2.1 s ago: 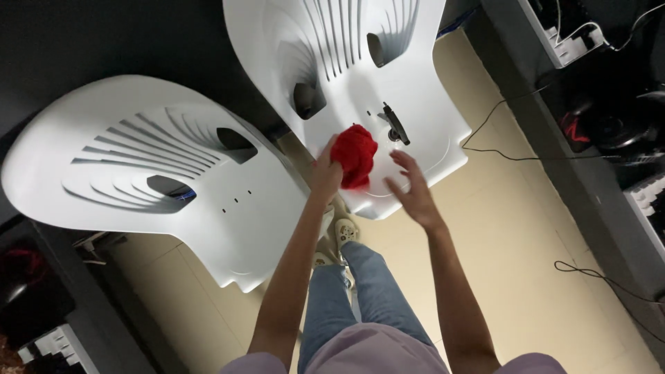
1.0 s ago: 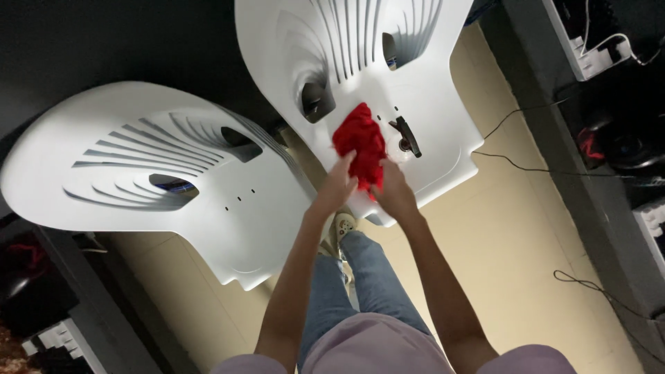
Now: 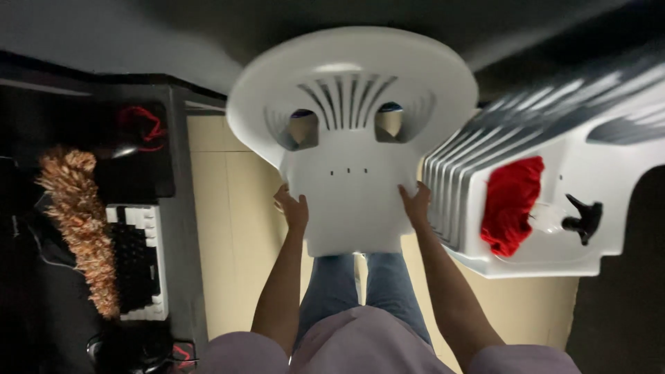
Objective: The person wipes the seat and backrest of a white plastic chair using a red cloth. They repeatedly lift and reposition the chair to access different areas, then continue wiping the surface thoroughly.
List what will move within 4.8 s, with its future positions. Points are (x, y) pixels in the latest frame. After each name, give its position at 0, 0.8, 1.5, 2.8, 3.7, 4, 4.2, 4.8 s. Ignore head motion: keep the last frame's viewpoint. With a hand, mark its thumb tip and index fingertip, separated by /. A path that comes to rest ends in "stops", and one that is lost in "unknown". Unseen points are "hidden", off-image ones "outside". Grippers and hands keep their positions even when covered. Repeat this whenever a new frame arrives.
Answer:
white plastic chair: (349, 154) (353, 157) (350, 159) (358, 331) outside outside outside outside
left hand: (301, 196)/(283, 183) (304, 189)/(289, 193) (297, 195)/(279, 195) outside outside outside outside outside
right hand: (399, 186)/(420, 179) (401, 182)/(423, 184) (403, 188)/(415, 192) (460, 305)/(462, 277) outside outside outside outside

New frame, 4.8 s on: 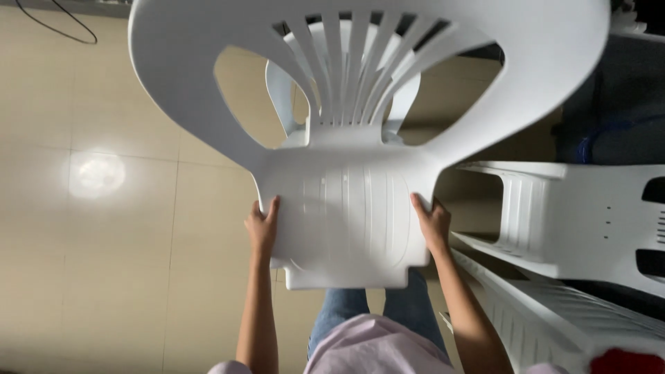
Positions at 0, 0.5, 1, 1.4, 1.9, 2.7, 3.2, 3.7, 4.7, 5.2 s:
red cloth: (625, 364) (625, 364) (625, 364) (625, 364) (625, 364) (625, 364) (625, 364) (625, 364) (657, 344) outside
white plastic chair: (346, 154) (349, 150) (346, 154) (347, 142) (346, 139) (342, 136) (359, 137) stops
left hand: (277, 199)/(269, 212) (277, 192)/(269, 204) (273, 197)/(265, 210) (279, 182)/(272, 196) (294, 171)/(285, 181) (301, 172)/(282, 170) (397, 206)/(392, 184) (543, 273)/(546, 264) (651, 323)/(639, 331) outside
right hand: (413, 197)/(421, 208) (414, 199)/(420, 207) (414, 204)/(420, 212) (409, 186)/(415, 199) (392, 172)/(400, 182) (381, 169)/(395, 174) (397, 199)/(414, 186) (550, 292)/(579, 289) outside outside

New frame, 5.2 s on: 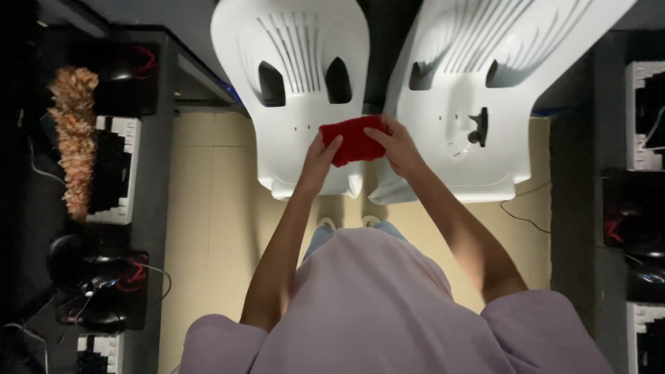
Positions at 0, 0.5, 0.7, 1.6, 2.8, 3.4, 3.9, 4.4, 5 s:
red cloth: (353, 139) (329, 143) (332, 146) (312, 148) (321, 153) (272, 154) (275, 126) (290, 183) (270, 156)
left hand: (339, 136)/(340, 127) (302, 143)/(318, 135) (304, 142)/(320, 136) (289, 139)/(289, 118) (287, 151)/(276, 141) (246, 164)/(244, 161) (235, 170)/(238, 164) (265, 177)/(252, 173) (266, 177)/(249, 172)
right hand: (368, 131)/(366, 122) (348, 125)/(350, 118) (350, 119)/(353, 117) (331, 137)/(330, 122) (307, 166)/(302, 148) (261, 174)/(254, 154) (254, 137)/(259, 116) (293, 197)/(282, 187) (260, 177)/(256, 152)

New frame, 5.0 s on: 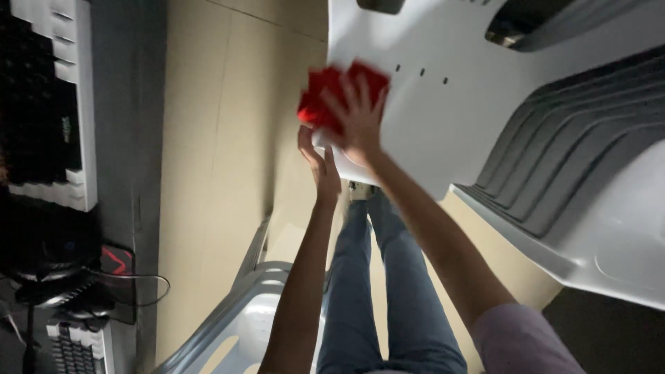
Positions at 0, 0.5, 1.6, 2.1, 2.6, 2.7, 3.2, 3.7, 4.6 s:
red cloth: (342, 99) (428, 91) (481, 70) (431, 52) outside outside outside outside (523, 4)
left hand: (330, 145)/(305, 126) (393, 160)/(380, 131) (412, 157)/(405, 127) (389, 89)/(376, 54) outside outside outside (467, 9)/outside outside
right hand: (319, 136)/(324, 93) (418, 125)/(416, 90) (455, 102)/(469, 66) (432, 82)/(430, 51) outside (453, 1)/outside outside (433, 47)/(430, 27) (463, 49)/(454, 31)

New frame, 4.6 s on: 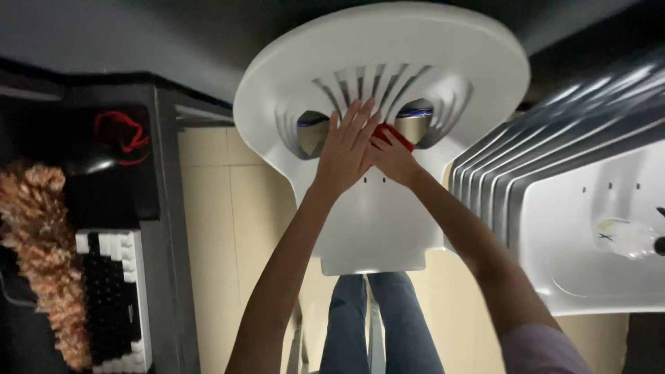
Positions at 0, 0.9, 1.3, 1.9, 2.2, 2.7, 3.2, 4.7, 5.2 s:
red cloth: (390, 137) (447, 157) (474, 108) (432, 68) (390, 63) (314, 79) (268, 147) (472, 109) (584, 241)
left hand: (376, 146)/(378, 115) (426, 171)/(442, 149) (418, 150)/(435, 123) (353, 95)/(352, 66) (313, 103)/(310, 76) (266, 129)/(228, 104) (252, 161)/(217, 145) (448, 173)/(449, 125) (580, 269)/(589, 225)
right hand: (378, 161)/(368, 152) (422, 170)/(414, 155) (472, 124)/(471, 99) (427, 98)/(429, 61) (369, 78)/(376, 39) (309, 95)/(298, 68) (267, 160)/(271, 143) (468, 126)/(478, 99) (586, 264)/(633, 238)

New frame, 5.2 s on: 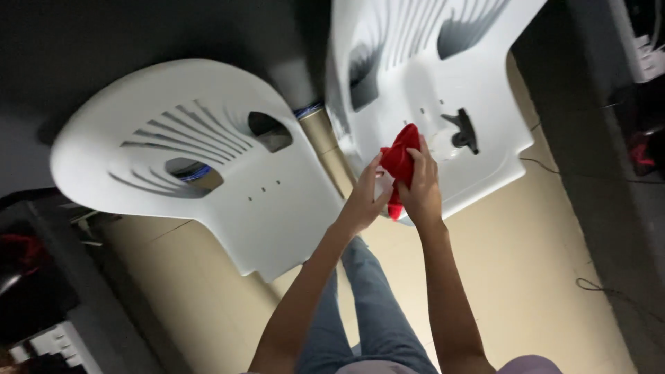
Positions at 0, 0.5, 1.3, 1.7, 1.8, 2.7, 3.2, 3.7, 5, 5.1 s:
white plastic chair: (249, 175) (249, 175) (250, 174) (261, 173) (261, 174) (256, 181) (229, 181) (229, 274) outside outside
left hand: (391, 188)/(381, 153) (336, 196)/(335, 183) (244, 246)/(220, 251) (252, 236)/(236, 243) (251, 233)/(237, 243) (243, 243)/(229, 259) (217, 264)/(203, 273) outside outside outside
right hand: (400, 182)/(409, 149) (336, 199)/(333, 183) (309, 185)/(326, 171) (315, 180)/(332, 177) (314, 180)/(330, 178) (318, 192)/(341, 184) (313, 196)/(335, 180) (356, 254)/(349, 233) outside outside

